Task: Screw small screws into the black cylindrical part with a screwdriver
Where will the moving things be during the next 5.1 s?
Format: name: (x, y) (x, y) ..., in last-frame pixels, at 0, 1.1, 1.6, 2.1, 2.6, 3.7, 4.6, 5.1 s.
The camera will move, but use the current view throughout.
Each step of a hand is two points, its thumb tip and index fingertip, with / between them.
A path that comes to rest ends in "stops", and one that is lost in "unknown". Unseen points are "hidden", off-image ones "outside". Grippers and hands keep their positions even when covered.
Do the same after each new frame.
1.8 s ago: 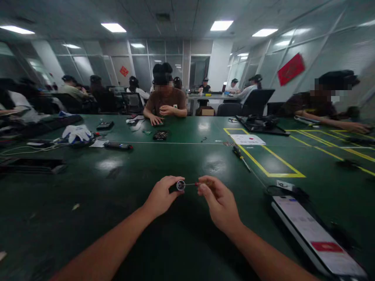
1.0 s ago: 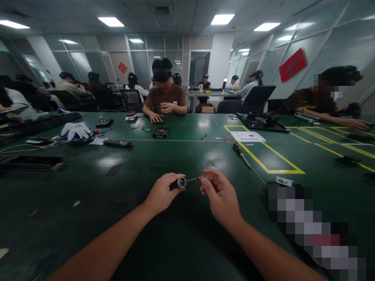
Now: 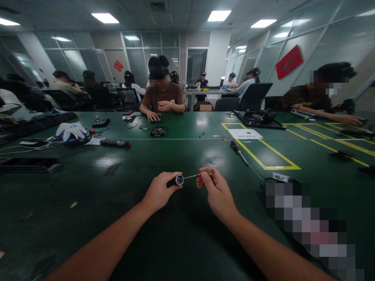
right hand: (202, 171)/(200, 171) (201, 174)/(197, 176) (203, 173)/(199, 176) (209, 167)/(204, 172) (203, 172)/(200, 175) (204, 171)/(199, 177) (206, 169)/(203, 171) (203, 172)/(201, 172)

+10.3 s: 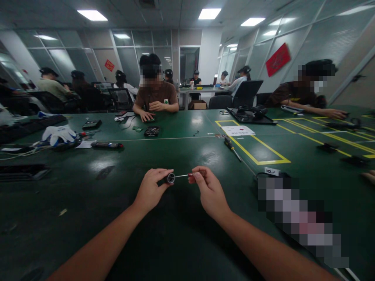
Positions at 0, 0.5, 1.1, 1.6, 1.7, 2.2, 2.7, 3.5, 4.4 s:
right hand: (195, 172)/(192, 172) (200, 170)/(197, 170) (197, 175)/(193, 174) (193, 178)/(189, 177) (195, 177)/(191, 176) (189, 181)/(186, 175) (192, 179)/(188, 179) (191, 181)/(187, 180) (191, 183)/(187, 180)

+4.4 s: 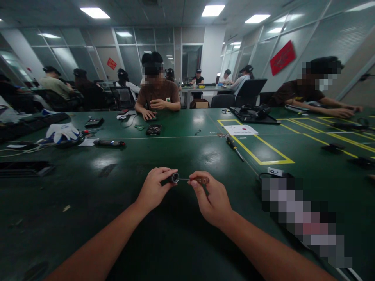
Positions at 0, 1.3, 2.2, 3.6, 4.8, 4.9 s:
right hand: (194, 182)/(189, 179) (193, 183)/(188, 180) (191, 184)/(186, 181) (194, 183)/(190, 180) (196, 173)/(193, 171) (193, 175)/(190, 173)

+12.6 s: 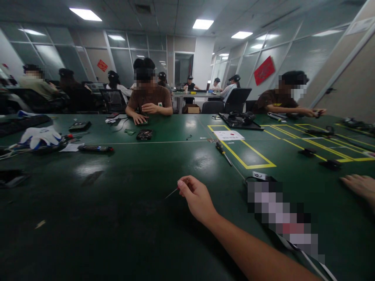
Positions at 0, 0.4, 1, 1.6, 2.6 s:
black cylindrical part with silver rim: hidden (48, 179) (179, 197) (181, 200) (175, 191)
small amber-handled screwdriver: (178, 188) (180, 185) (207, 182) (200, 185) (194, 184)
right hand: (179, 182)/(177, 186) (183, 178)/(181, 181) (217, 170)/(209, 176) (201, 181)/(196, 187) (192, 182)/(189, 187)

